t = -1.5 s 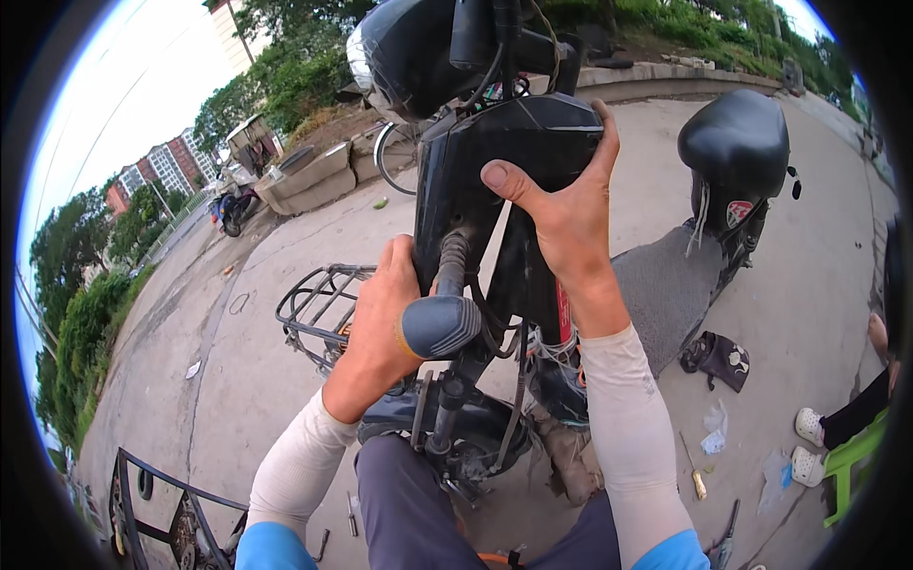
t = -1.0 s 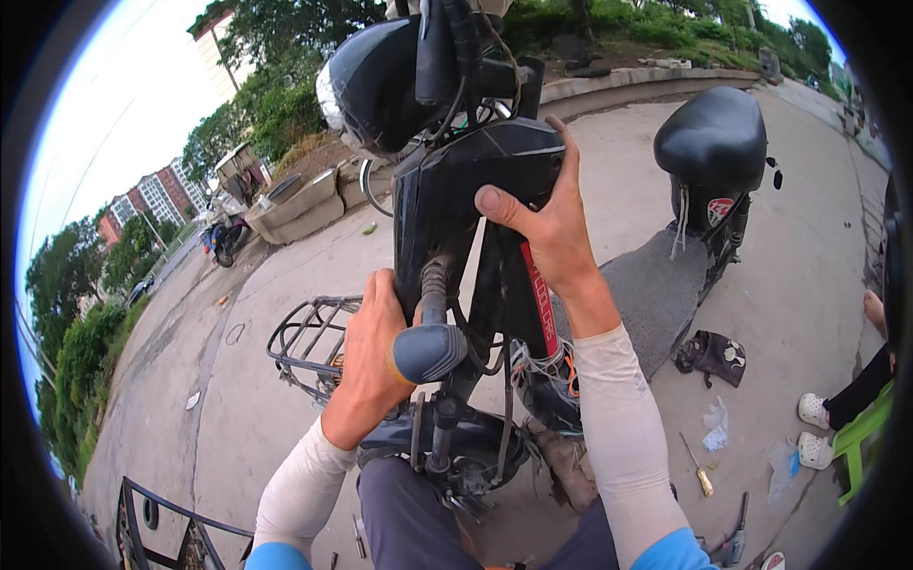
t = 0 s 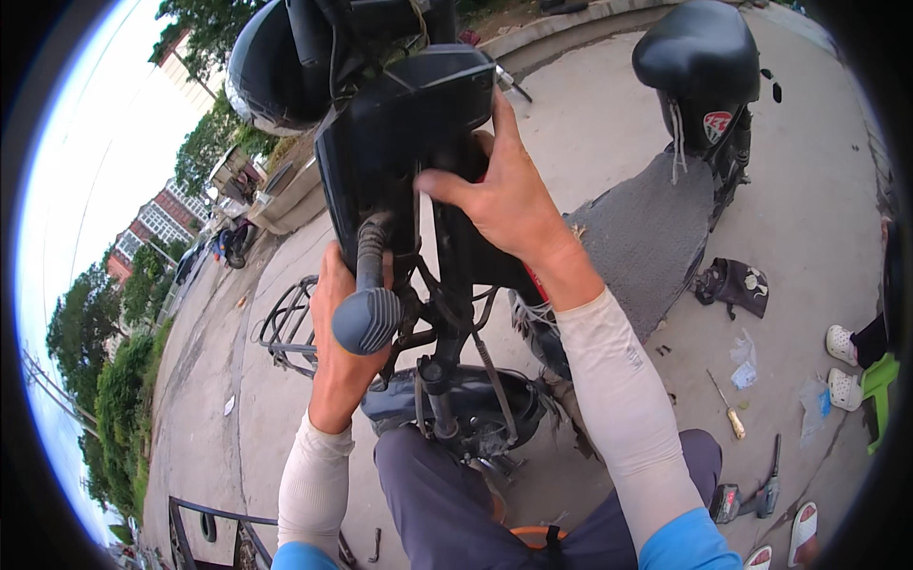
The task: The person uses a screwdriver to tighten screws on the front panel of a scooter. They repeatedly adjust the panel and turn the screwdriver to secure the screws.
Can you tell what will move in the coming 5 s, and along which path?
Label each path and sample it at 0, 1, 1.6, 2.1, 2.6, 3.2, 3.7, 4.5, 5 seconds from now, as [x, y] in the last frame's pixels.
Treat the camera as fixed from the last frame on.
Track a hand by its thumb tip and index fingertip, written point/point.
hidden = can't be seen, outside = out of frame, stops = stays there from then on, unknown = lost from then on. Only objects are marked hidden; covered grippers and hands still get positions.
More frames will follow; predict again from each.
black scooter front panel: [382, 142] [380, 150] [375, 147] [373, 162] [377, 166] [370, 166] [372, 165] [375, 169] [375, 187]
left hand: [383, 256]/[364, 239] [392, 260]/[369, 252] [392, 261]/[371, 252] [381, 256]/[372, 245] [393, 269]/[366, 252] [389, 252]/[364, 258] [394, 253]/[365, 260] [398, 255]/[357, 242] [386, 248]/[352, 231]
right hand: [414, 184]/[471, 85] [392, 168]/[405, 48] [381, 148]/[407, 53] [360, 122]/[418, 38] [371, 136]/[431, 49] [358, 126]/[411, 39] [353, 139]/[401, 43] [356, 145]/[413, 44] [353, 152]/[417, 41]

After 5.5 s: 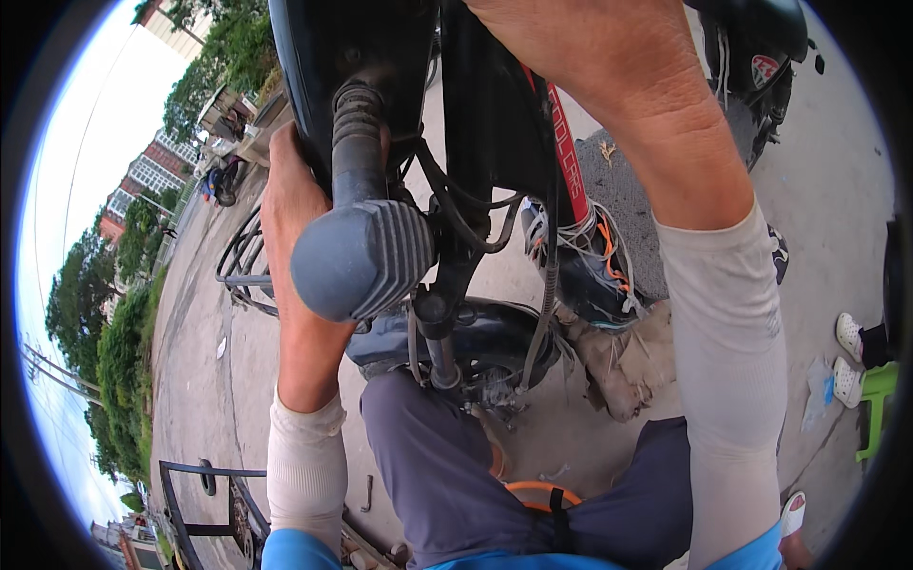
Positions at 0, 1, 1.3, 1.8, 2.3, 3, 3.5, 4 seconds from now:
black scooter front panel: [354, 28] [344, 17] [349, 6] outside outside [398, 18] [381, 4] [386, 3]
left hand: [370, 126]/[335, 123] [378, 147]/[338, 155] [372, 155]/[341, 139] [395, 157]/[344, 138] [401, 149]/[347, 136] [387, 167]/[340, 143] [395, 166]/[343, 142] [396, 171]/[345, 146]

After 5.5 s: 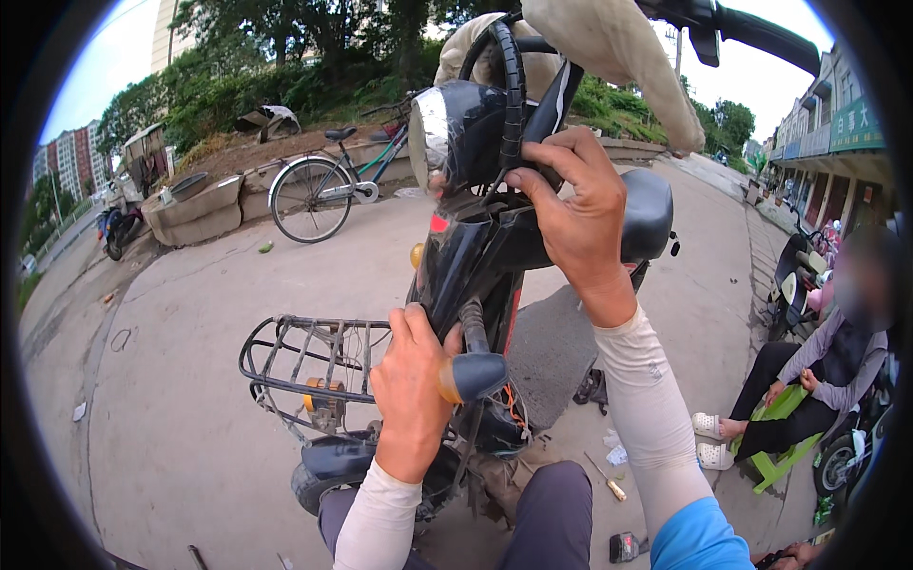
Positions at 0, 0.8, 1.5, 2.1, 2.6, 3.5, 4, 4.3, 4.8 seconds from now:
black scooter front panel: [478, 249] [468, 239] [463, 234] [462, 237] [465, 248] [469, 235] [473, 236] [474, 233] [470, 228]
left hand: [454, 329]/[414, 317] [433, 332]/[407, 308] [428, 322]/[405, 312] [417, 328]/[406, 307] [414, 337]/[414, 313] [411, 348]/[403, 315] [409, 354]/[390, 302] [415, 356]/[398, 309] [407, 349]/[403, 310]
right hand: [515, 176]/[523, 157] [533, 225]/[548, 191] [465, 277]/[543, 217] [469, 265]/[562, 209] [472, 230]/[562, 172] [480, 235]/[549, 187] [462, 248]/[562, 185] [449, 246]/[545, 187] [462, 227]/[557, 182]

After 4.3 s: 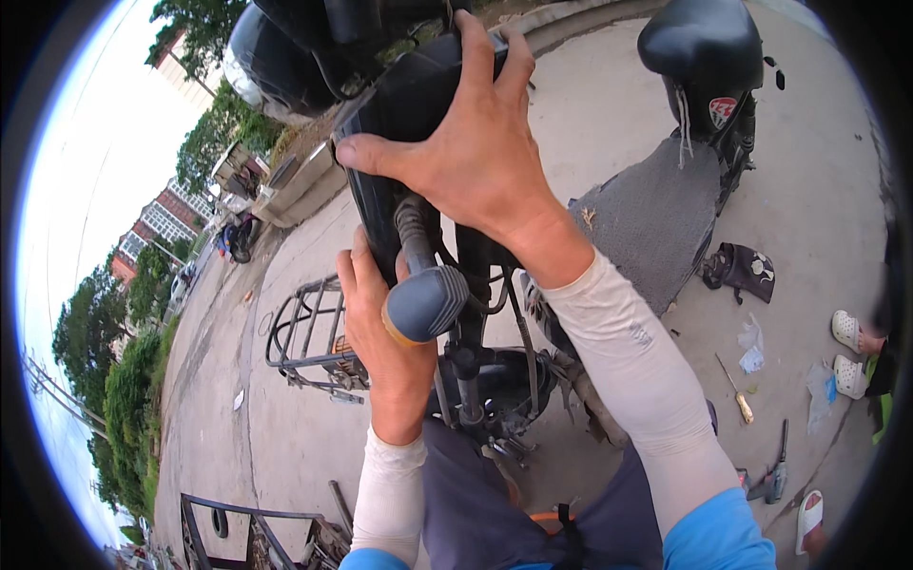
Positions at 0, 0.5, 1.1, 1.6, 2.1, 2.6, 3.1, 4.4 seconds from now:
left hand: [414, 280]/[373, 237] [401, 275]/[378, 236] [401, 273]/[376, 232] [396, 256]/[381, 237] [390, 273]/[383, 236] [395, 288]/[360, 240] [391, 326]/[353, 297] [518, 427]/[525, 429]
right hand: [363, 157]/[479, 21] [367, 130]/[483, 8] [356, 128]/[468, 5] [602, 153]/[604, 149] [644, 267]/[641, 261] [635, 284]/[631, 274] [639, 273]/[639, 268] [682, 454]/[698, 435]

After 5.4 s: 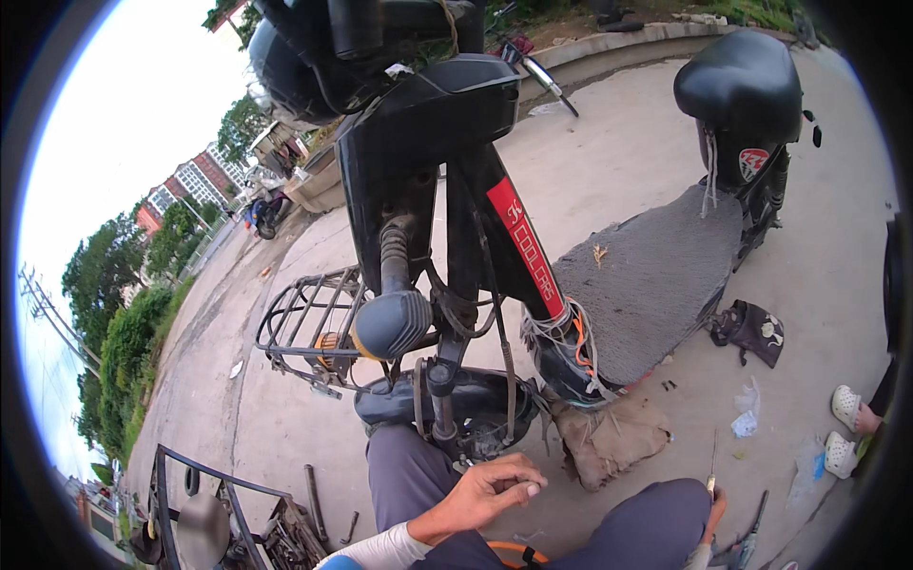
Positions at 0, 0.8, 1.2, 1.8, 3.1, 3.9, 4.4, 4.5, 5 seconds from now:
black scooter front panel: [402, 150] [402, 150] [402, 150] [402, 150] [406, 175] stops
cream-handled screwdriver: [712, 477] [598, 545] [571, 541] [534, 551] [533, 345] [449, 406] [392, 408] [398, 397] [481, 362]
small dark screw: [539, 484] [423, 429] [431, 441] [423, 433] [422, 225] [377, 244] [360, 252] [370, 247] [427, 226]
left hand: [531, 492]/[542, 487] [402, 431]/[424, 420] [404, 427]/[429, 426] [400, 422]/[429, 418] [387, 320]/[362, 275] [406, 276]/[382, 264] [408, 271]/[385, 269] [411, 272]/[387, 272] [420, 274]/[391, 275]
right hand: [708, 491]/[714, 485] outside outside outside [626, 424]/[643, 391] [554, 478]/[565, 475] [527, 485]/[485, 497] [537, 487]/[502, 500] [591, 478]/[607, 473]

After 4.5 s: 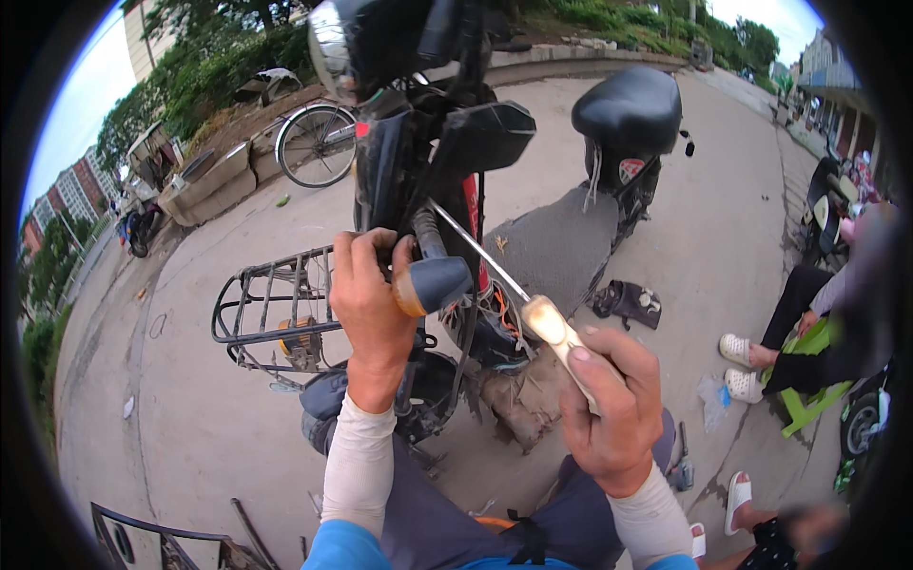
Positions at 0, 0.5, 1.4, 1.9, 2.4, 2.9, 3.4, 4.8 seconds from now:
black scooter front panel: [411, 157] [408, 155] [410, 158] [411, 155] [403, 140] [401, 132] [397, 128] [410, 147]
cream-handled screwdriver: [516, 289] [543, 279] [552, 281] [530, 281] [506, 284] [512, 294] [509, 299] [500, 273]
left hand: [405, 242]/[389, 239] [414, 243]/[395, 242] [417, 238]/[374, 229] [405, 243]/[364, 204] [431, 167]/[347, 133] [425, 135]/[393, 90] [423, 132]/[398, 87] [399, 233]/[366, 220]
right hand: [568, 369]/[580, 352] [594, 359]/[614, 336] [602, 359]/[620, 343] [581, 370]/[592, 359] [544, 364]/[559, 350] [532, 357]/[545, 349] [521, 367]/[538, 354] [553, 348]/[568, 296]

